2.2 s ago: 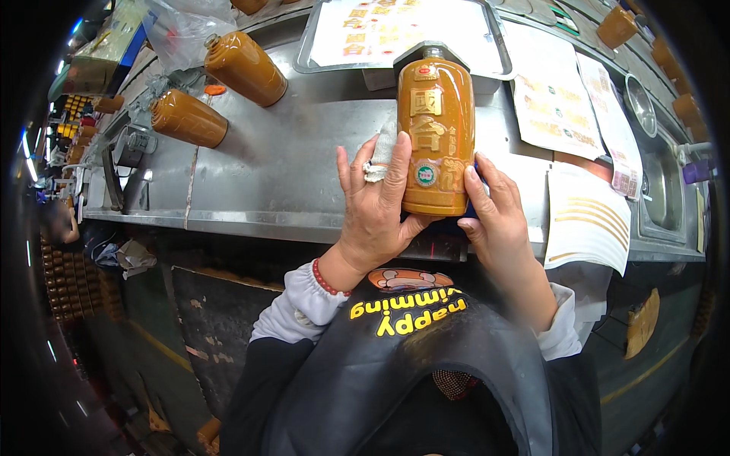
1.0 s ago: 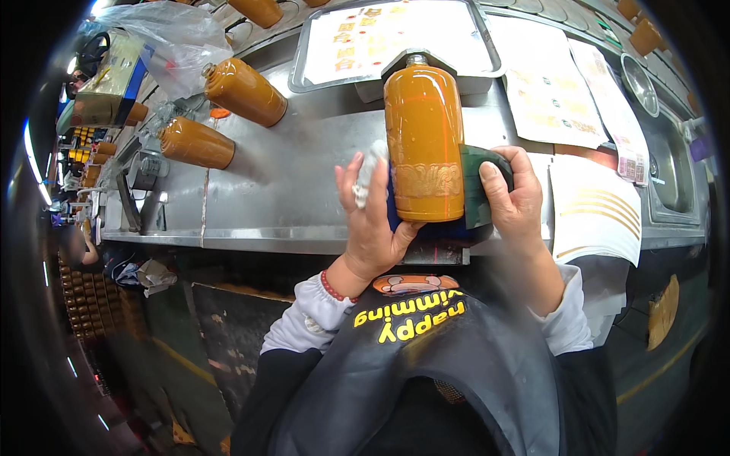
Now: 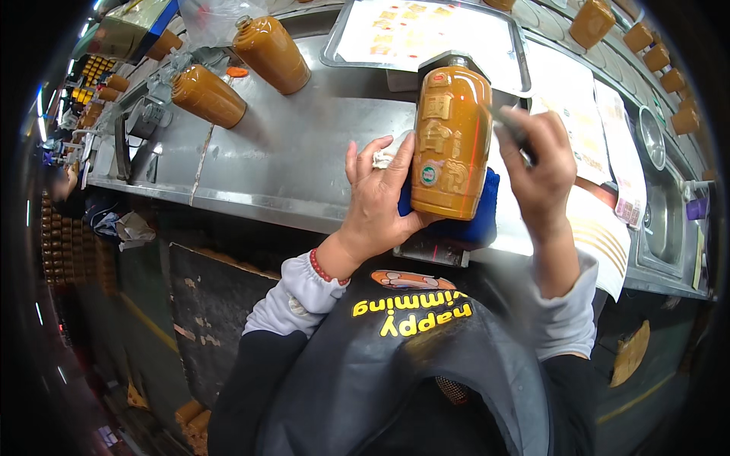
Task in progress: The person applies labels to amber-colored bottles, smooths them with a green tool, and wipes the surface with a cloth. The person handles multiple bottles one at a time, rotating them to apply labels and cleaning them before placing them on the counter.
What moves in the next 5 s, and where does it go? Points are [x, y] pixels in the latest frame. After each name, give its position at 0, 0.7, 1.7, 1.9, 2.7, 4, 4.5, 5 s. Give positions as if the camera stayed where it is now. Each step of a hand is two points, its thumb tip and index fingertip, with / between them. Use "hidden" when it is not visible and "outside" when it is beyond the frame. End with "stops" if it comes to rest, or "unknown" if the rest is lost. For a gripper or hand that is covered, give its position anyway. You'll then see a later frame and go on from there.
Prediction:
green squeegee card: [512, 132] [470, 211] [469, 180] [460, 184] [498, 191] [491, 200] [495, 197] [502, 199]
left hand: [443, 216]/[410, 133] [441, 212]/[410, 131] [457, 227]/[418, 128] [457, 226]/[420, 130] [437, 169]/[417, 120] [444, 217]/[427, 148] [434, 221]/[467, 224] [429, 217]/[448, 192]
right hand: [481, 149]/[486, 128] [477, 210]/[478, 195] [472, 161]/[469, 136] [466, 163]/[465, 134] [505, 175]/[499, 155] [496, 182]/[496, 174] [498, 178]/[498, 175] [502, 183]/[503, 180]

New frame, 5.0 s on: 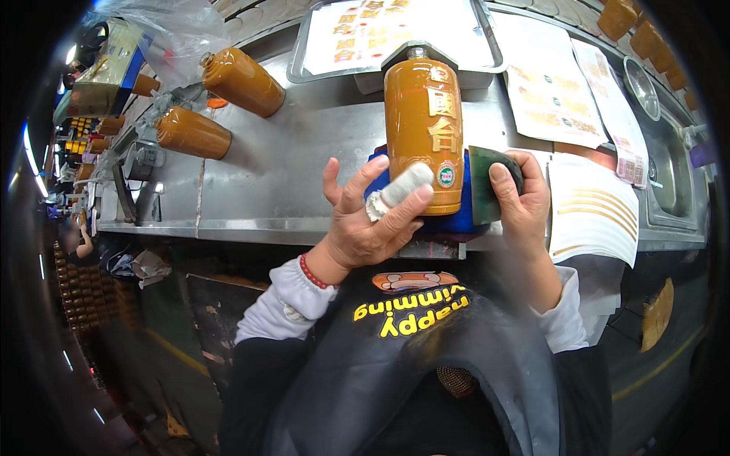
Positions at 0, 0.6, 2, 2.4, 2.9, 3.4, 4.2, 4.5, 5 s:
thin gold strip decal: hidden hidden [578, 218] [579, 220] [468, 225] [440, 206] [449, 205] [445, 206] [442, 206]
left hand: [420, 213]/[432, 186] [418, 215]/[363, 144] [412, 204]/[367, 145] [416, 205]/[387, 143] [461, 245]/[453, 193] [405, 201]/[396, 197] [435, 202]/[394, 156] [432, 200]/[393, 155] [419, 202]/[381, 158]
right hand: [489, 166]/[490, 162] [597, 218]/[592, 198] [584, 225]/[589, 219] [589, 225]/[591, 224] [496, 226]/[494, 223] [474, 202]/[479, 200] [476, 202]/[482, 203] [460, 205]/[478, 205] [456, 204]/[475, 201]

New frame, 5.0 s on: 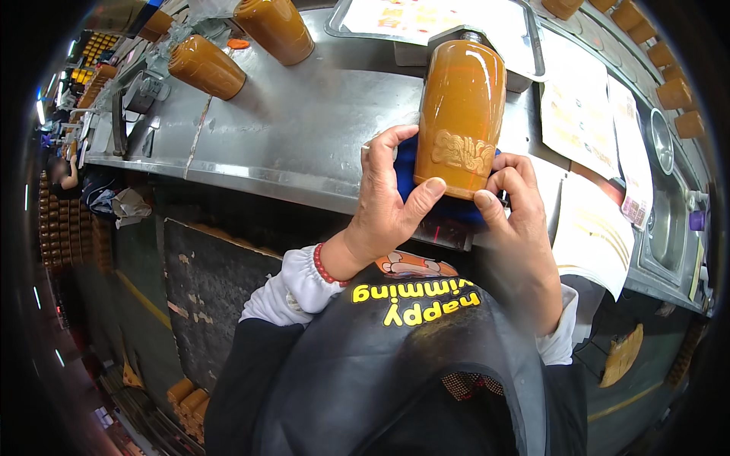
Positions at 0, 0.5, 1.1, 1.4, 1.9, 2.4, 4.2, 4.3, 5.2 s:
thin gold strip decal: [460, 193] [465, 193] [466, 195] [487, 200] [478, 197] stops
left hand: [438, 184]/[408, 130] [425, 220]/[441, 213] [433, 210]/[449, 210] [453, 211]/[475, 204] [431, 218]/[441, 223] [431, 204]/[440, 206] [420, 213]/[436, 218] [421, 213]/[437, 219] [422, 204]/[438, 220]
right hand: [473, 194]/[491, 196] [481, 197]/[494, 198] [480, 208]/[492, 203] [492, 210]/[503, 208] [502, 210]/[513, 210] stops

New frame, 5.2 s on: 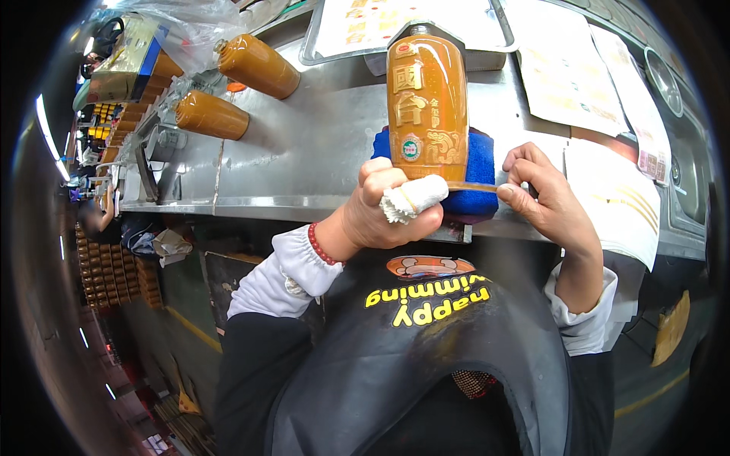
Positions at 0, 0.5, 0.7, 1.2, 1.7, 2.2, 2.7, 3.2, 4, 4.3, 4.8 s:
thin gold strip decal: [468, 186] [474, 187] [465, 187] [464, 187] [463, 185] [462, 184] [458, 184] [451, 183] stops
left hand: [419, 204]/[434, 216] [424, 207]/[440, 216] [418, 209]/[433, 214] [418, 206]/[436, 214] [419, 208]/[435, 214] [426, 203]/[447, 198] [421, 203]/[441, 200] [454, 183]/[445, 125] [438, 186]/[387, 112] [437, 183]/[387, 110] [433, 178]/[387, 114]

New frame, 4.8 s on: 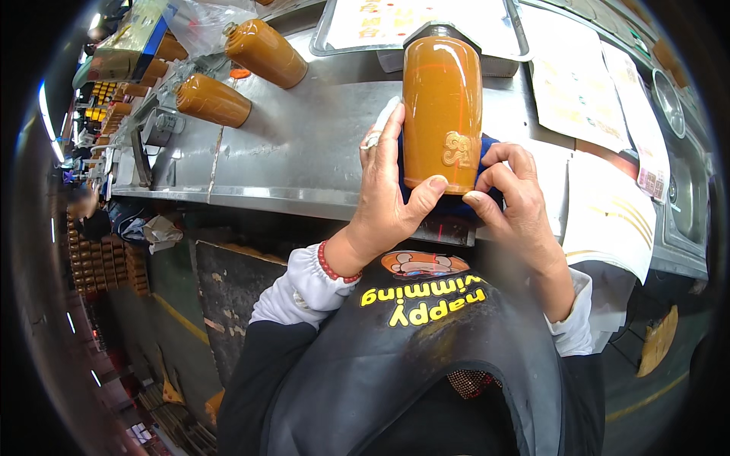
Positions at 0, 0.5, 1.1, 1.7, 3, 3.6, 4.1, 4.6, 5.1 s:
amber ceramic bottle: [441, 114] [442, 113] [441, 111] [444, 112] [444, 112] [452, 125] [453, 123] [451, 117] [437, 111]
left hand: [441, 180]/[398, 111] [432, 215]/[448, 211] [413, 207]/[430, 198] [405, 208]/[415, 190] [385, 176]/[384, 148] [452, 202]/[416, 132] [468, 191]/[421, 116] [461, 188]/[415, 110] [456, 200]/[407, 109]

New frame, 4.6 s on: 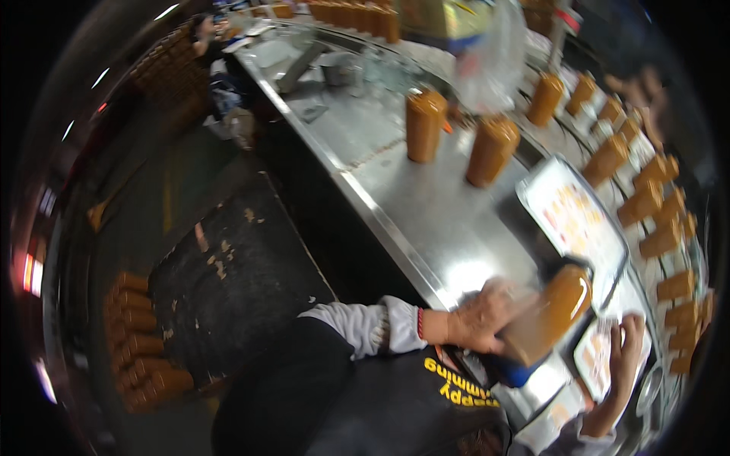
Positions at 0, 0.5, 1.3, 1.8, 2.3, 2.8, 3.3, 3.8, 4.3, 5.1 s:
green squeegee card: hidden hidden hidden hidden hidden hidden [589, 330] [568, 347] [581, 310] [557, 338]
gold text label decal: hidden [577, 329] [557, 311] [553, 312] [554, 311] [555, 310] [554, 309] [564, 307] stops
left hand: [509, 351]/[533, 291] [505, 356]/[534, 289] [552, 315]/[549, 263] [548, 309]/[547, 261] [552, 306]/[549, 259] [554, 305]/[548, 262] [557, 306]/[551, 261] [530, 339]/[562, 308] [559, 292]/[576, 259] [568, 300]/[588, 286]
right hand: [616, 328]/[622, 324] [588, 329]/[595, 333] [585, 302]/[592, 295] [548, 333]/[571, 305] [547, 333]/[567, 305] [547, 333]/[567, 305] [577, 322]/[597, 300] [563, 343]/[569, 339] [575, 310]/[584, 302] [556, 338]/[563, 328]

